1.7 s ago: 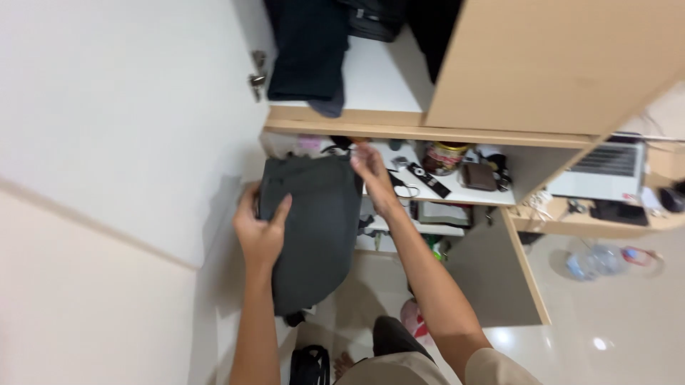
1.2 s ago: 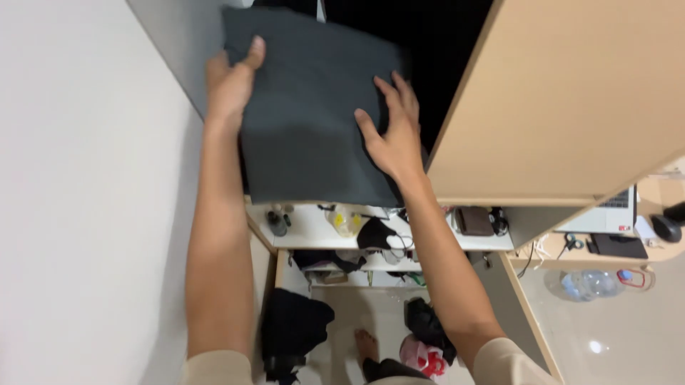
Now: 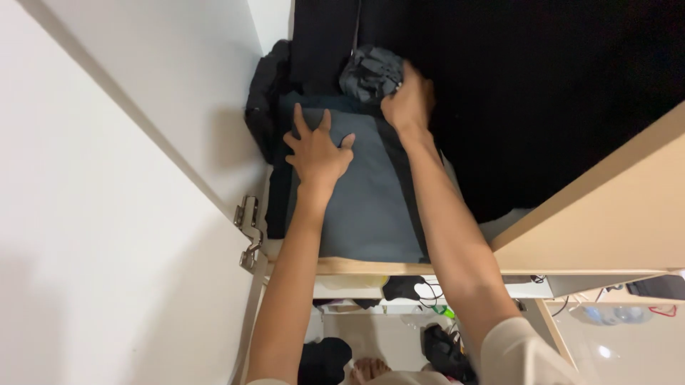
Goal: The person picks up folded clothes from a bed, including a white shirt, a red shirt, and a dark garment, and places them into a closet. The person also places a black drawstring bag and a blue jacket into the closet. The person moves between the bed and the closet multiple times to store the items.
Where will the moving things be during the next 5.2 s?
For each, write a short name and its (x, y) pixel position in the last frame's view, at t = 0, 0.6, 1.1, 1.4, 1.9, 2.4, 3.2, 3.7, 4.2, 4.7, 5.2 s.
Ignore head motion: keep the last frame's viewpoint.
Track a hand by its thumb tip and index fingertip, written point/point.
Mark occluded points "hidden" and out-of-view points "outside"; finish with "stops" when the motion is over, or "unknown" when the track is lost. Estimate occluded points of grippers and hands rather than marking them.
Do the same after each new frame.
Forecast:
folded dark grey trousers: (353, 192) (353, 195) (362, 187) (361, 188) (377, 198) (377, 198) hidden hidden hidden hidden hidden
crumpled grey garment: (372, 73) (350, 123) (357, 111) (364, 118) (374, 171) hidden hidden hidden hidden hidden hidden
tall wooden wardrobe door: (102, 235) (102, 235) (102, 235) (102, 235) (102, 235) (159, 314) (317, 247) (332, 237) (351, 259) (347, 315) hidden
left hand: (352, 141)/(325, 114) (314, 118)/(315, 101) (358, 117)/(355, 92) (357, 122)/(352, 98) (296, 377)/(291, 370) outside outside (489, 337)/(471, 304) (476, 297)/(456, 266) (496, 369)/(484, 339) outside
right hand: (390, 101)/(401, 65) (356, 170)/(368, 113) (341, 153)/(366, 106) (348, 165)/(370, 120) (301, 325)/(292, 308) outside (469, 379)/(438, 382) (473, 316)/(451, 306) (472, 289)/(448, 272) (519, 354)/(497, 324) outside

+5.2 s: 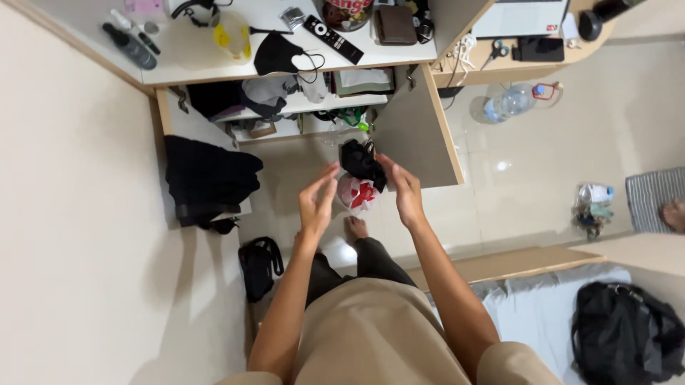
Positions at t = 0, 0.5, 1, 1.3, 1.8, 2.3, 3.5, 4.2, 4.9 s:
black duffel bag: (626, 334) (626, 334) (626, 334) (626, 334) (626, 334) (619, 339) (584, 329) (563, 324) (557, 310)
left hand: (334, 180)/(337, 168) (367, 203)/(357, 189) outside outside outside (679, 350)/(680, 354) (680, 341)/outside (644, 335)/(642, 350) (616, 326)/(604, 334)
right hand: (395, 165)/(382, 156) (394, 171)/(372, 166) (429, 322)/(410, 326) outside outside (665, 363)/(660, 369) (631, 354)/(624, 352) (610, 331)/(596, 326) (628, 340)/(613, 331)

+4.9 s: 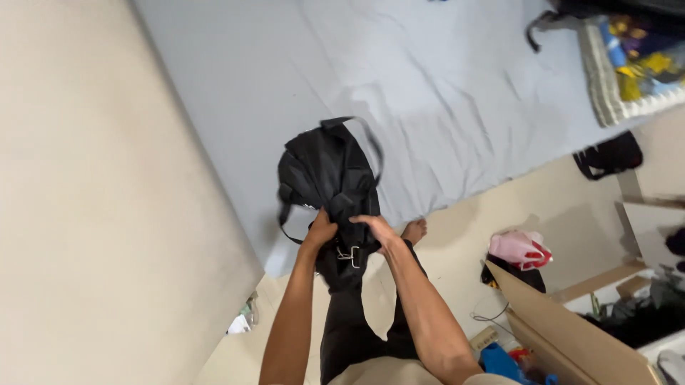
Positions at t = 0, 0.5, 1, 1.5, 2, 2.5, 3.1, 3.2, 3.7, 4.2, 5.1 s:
black duffel bag: (332, 198) (464, 171) (643, 163) outside outside outside (664, 294) (644, 291) (604, 282) (627, 287) (648, 301)
left hand: (339, 222)/(337, 203) (485, 178)/(506, 191) outside outside outside outside outside outside (643, 301)/(634, 301) (661, 303)/(661, 311) (676, 315)/(678, 319)
right hand: (356, 218)/(351, 216) (531, 202)/(523, 206) outside outside outside outside outside/(684, 308) (668, 298)/(657, 299) (611, 278)/(606, 279) (612, 273)/(607, 275) (669, 312)/(657, 322)

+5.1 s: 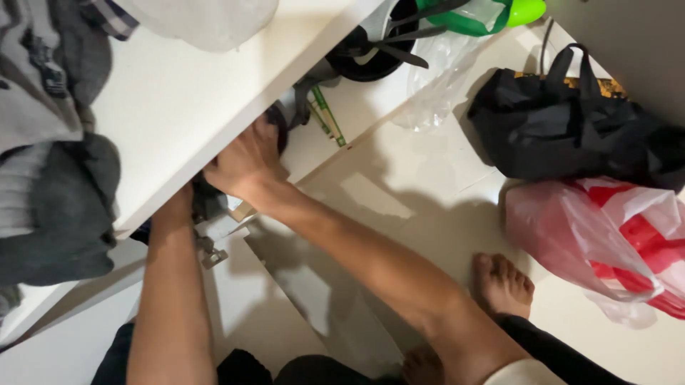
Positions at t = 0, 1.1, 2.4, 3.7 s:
black duffel bag: (241, 160) (227, 146) stops
black and yellow tote bag: (573, 130) (654, 148) (427, 95) (360, 32)
pink and red plastic bag: (599, 241) (599, 241) (599, 241) (628, 242)
left hand: (174, 149)/(163, 138) (523, 131)/(519, 95) (340, 136)/(321, 106) (593, 281)/(620, 195)
right hand: (202, 159)/(213, 114) (532, 133)/(538, 106) (506, 138)/(558, 22) (666, 239)/(684, 185)

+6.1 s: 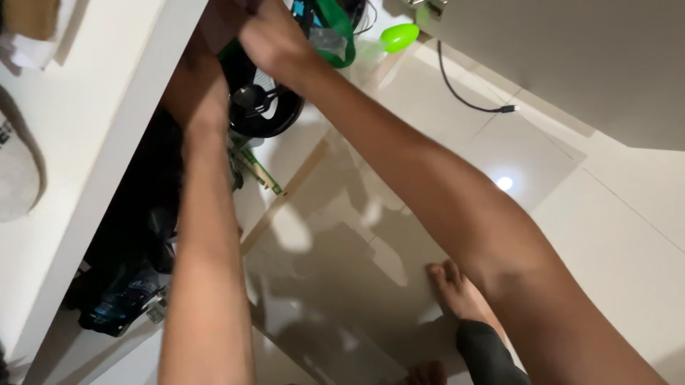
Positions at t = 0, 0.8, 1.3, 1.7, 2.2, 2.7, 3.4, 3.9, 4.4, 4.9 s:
small wooden cabinet door: (573, 59) (573, 59) (573, 59) (573, 59) outside outside hidden hidden hidden hidden

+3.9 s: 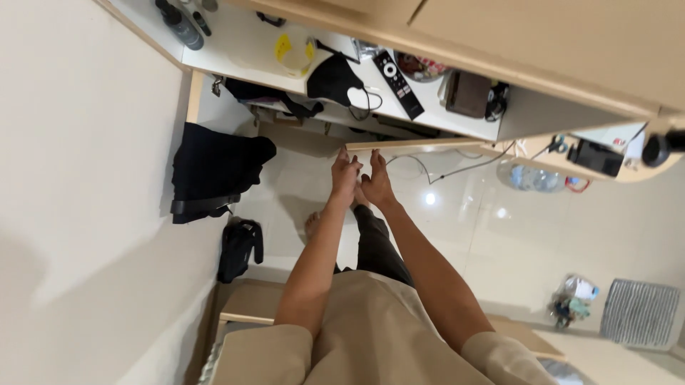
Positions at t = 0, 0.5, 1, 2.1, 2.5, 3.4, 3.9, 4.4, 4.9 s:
small wooden cabinet door: (412, 148) (419, 139) (394, 147) (394, 147) (394, 147) (394, 147) hidden hidden hidden
small wooden cabinet door: (212, 144) (212, 144) (212, 144) (260, 130) (272, 124) (272, 129) (272, 129) hidden hidden
black garment: (217, 171) (217, 171) (217, 171) (281, 150) (288, 132) (295, 140) (295, 140) hidden hidden
left hand: (359, 165)/(346, 144) (364, 137)/(346, 118) (304, 169)/(295, 157) (301, 168)/(302, 164) (315, 143)/(318, 140) (324, 362)/(309, 357) outside outside outside
right hand: (367, 177)/(377, 147) (372, 152)/(369, 125) (333, 173)/(320, 157) (316, 177)/(309, 155) (338, 155)/(327, 134) (309, 333)/(296, 330) outside outside outside

